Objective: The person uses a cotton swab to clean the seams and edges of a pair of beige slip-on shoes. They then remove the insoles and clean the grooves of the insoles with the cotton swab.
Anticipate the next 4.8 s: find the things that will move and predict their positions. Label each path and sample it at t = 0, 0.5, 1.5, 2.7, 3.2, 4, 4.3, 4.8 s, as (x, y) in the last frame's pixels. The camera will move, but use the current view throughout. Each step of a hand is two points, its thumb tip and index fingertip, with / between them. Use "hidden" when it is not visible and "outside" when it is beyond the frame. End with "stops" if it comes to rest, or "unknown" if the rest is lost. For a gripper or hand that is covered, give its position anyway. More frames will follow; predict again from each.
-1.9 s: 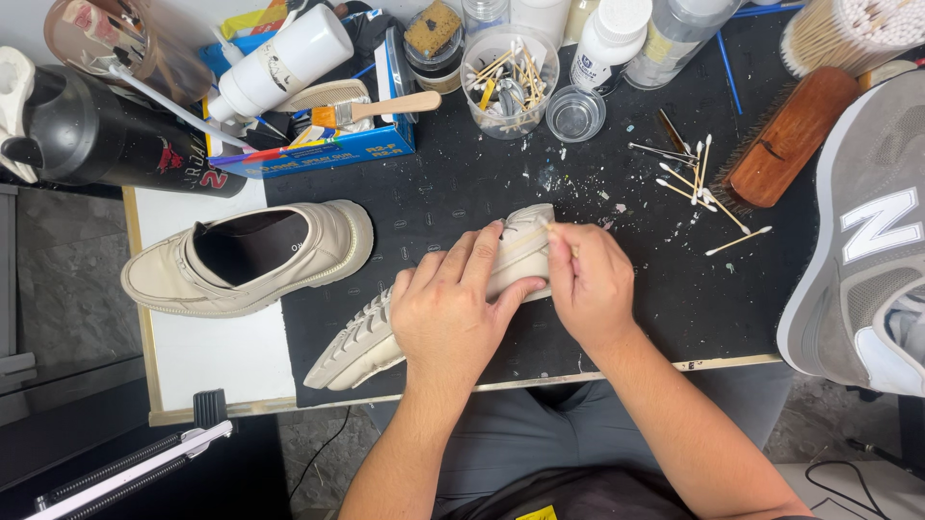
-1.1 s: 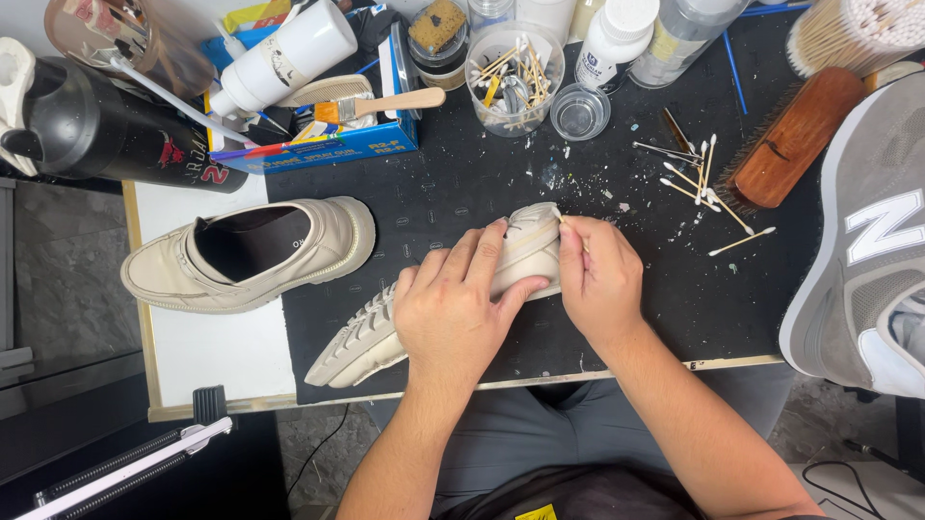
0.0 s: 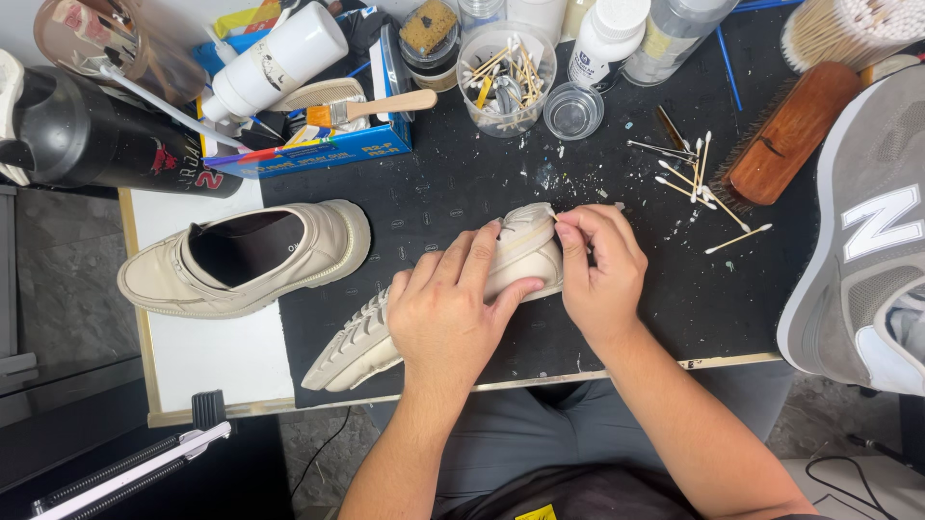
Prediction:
beige slip-on loafer: (426, 305) (426, 304) (428, 305) (431, 300) (435, 299) (437, 271) stops
wooden cotton swab: (561, 224) (559, 224) (560, 223) (613, 115) (611, 127) (538, 174) stops
left hand: (542, 283)/(491, 224) (541, 283)/(492, 224) (543, 285)/(493, 223) (540, 280)/(491, 220) (543, 277)/(492, 218) (533, 234)/(468, 199) stops
right hand: (562, 221)/(564, 215) (562, 223)/(562, 218) (566, 222)/(563, 218) (604, 116)/(612, 110) (617, 127)/(623, 125) (539, 179)/(537, 171) (537, 187)/(535, 175) (537, 187)/(533, 175)

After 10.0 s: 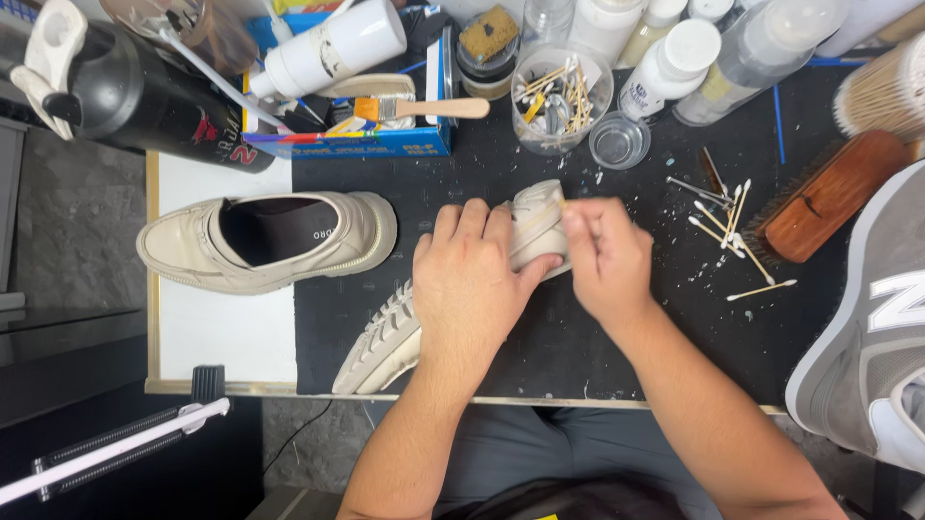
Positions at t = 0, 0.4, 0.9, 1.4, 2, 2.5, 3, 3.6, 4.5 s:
wooden cotton swab: (567, 211) (574, 204) (575, 204) (581, 207) (580, 205) (613, 233) stops
left hand: (554, 267)/(504, 218) (557, 267)/(505, 217) (554, 268)/(504, 217) (556, 267)/(507, 213) (556, 270)/(504, 219) (554, 318)/(517, 246) (555, 311)/(519, 243) stops
right hand: (571, 211)/(570, 210) (574, 212)/(574, 210) (573, 210)/(572, 208) (573, 208)/(574, 206) (582, 204)/(580, 201) (598, 237)/(600, 230) (597, 239)/(600, 238) (592, 236)/(597, 236) (597, 232)/(604, 236)

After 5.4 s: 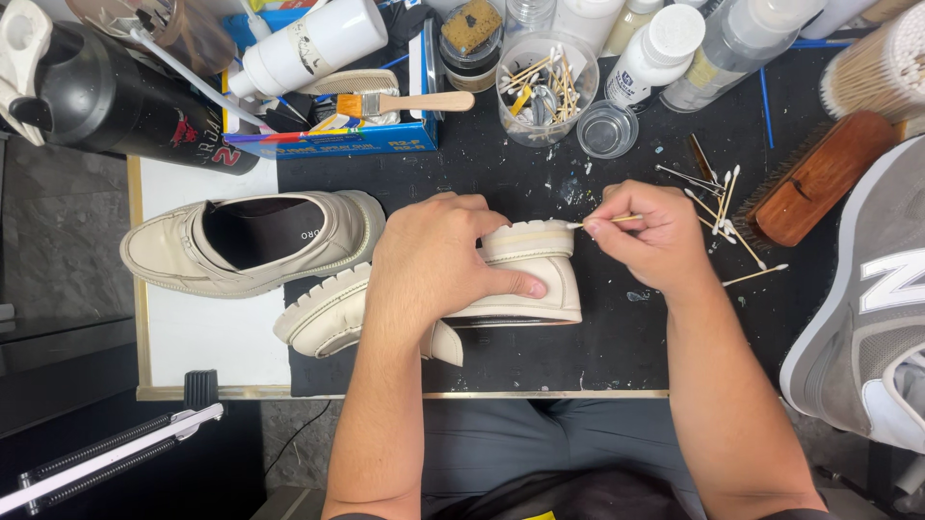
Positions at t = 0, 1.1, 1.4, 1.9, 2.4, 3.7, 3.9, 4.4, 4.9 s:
beige slip-on loafer: (432, 289) (427, 287) (428, 285) (426, 304) (400, 313) (421, 352) (477, 360) (378, 269) (201, 254)
beige slip-on loafer: (253, 243) (253, 243) (253, 243) (253, 243) (253, 243) (244, 240) (241, 280) (241, 327) (260, 316)
wooden cotton swab: (606, 221) (621, 132) hidden hidden hidden hidden hidden hidden hidden
left hand: (538, 296)/(502, 232) (542, 297)/(506, 229) (540, 293)/(503, 229) (338, 288)/(323, 258) (346, 337)/(283, 295) (307, 269)/(298, 237) (300, 309)/(300, 281) (307, 366)/(297, 339) (361, 352)/(290, 343)
right hand: (590, 220)/(598, 225) (604, 117)/(610, 121) (565, 123)/(565, 84) (550, 209)/(515, 222) (571, 176)/(539, 187) (548, 339)/(592, 323) (607, 342)/(656, 341) (505, 260)/(560, 273) (303, 252)/(349, 240)

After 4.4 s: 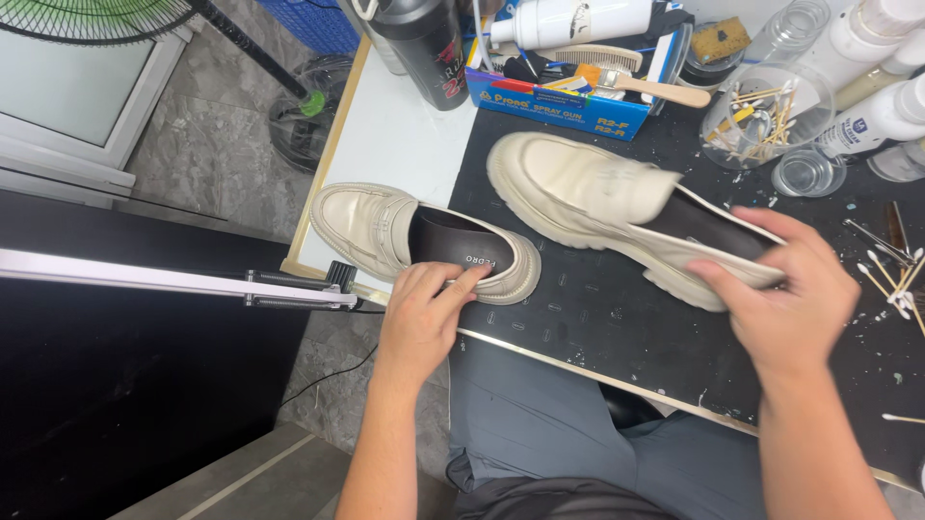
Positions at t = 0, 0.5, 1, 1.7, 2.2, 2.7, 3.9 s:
beige slip-on loafer: (639, 214) (471, 155) (452, 156) stops
wooden cotton swab: (921, 325) (921, 325) (921, 325) (921, 325) (921, 325) (921, 325) (862, 280)
left hand: (472, 297)/(484, 266) (508, 306)/(465, 270) (511, 305)/(460, 269) (539, 277)/(488, 231) (533, 283)/(509, 267) (517, 263)/(487, 227) (515, 220)/(527, 204)
right hand: (694, 261)/(751, 288) (509, 195)/(561, 196) (544, 213)/(554, 157) (548, 223)/(554, 172) (550, 224)/(558, 189) (602, 226)/(607, 211) (852, 294)/(867, 286)

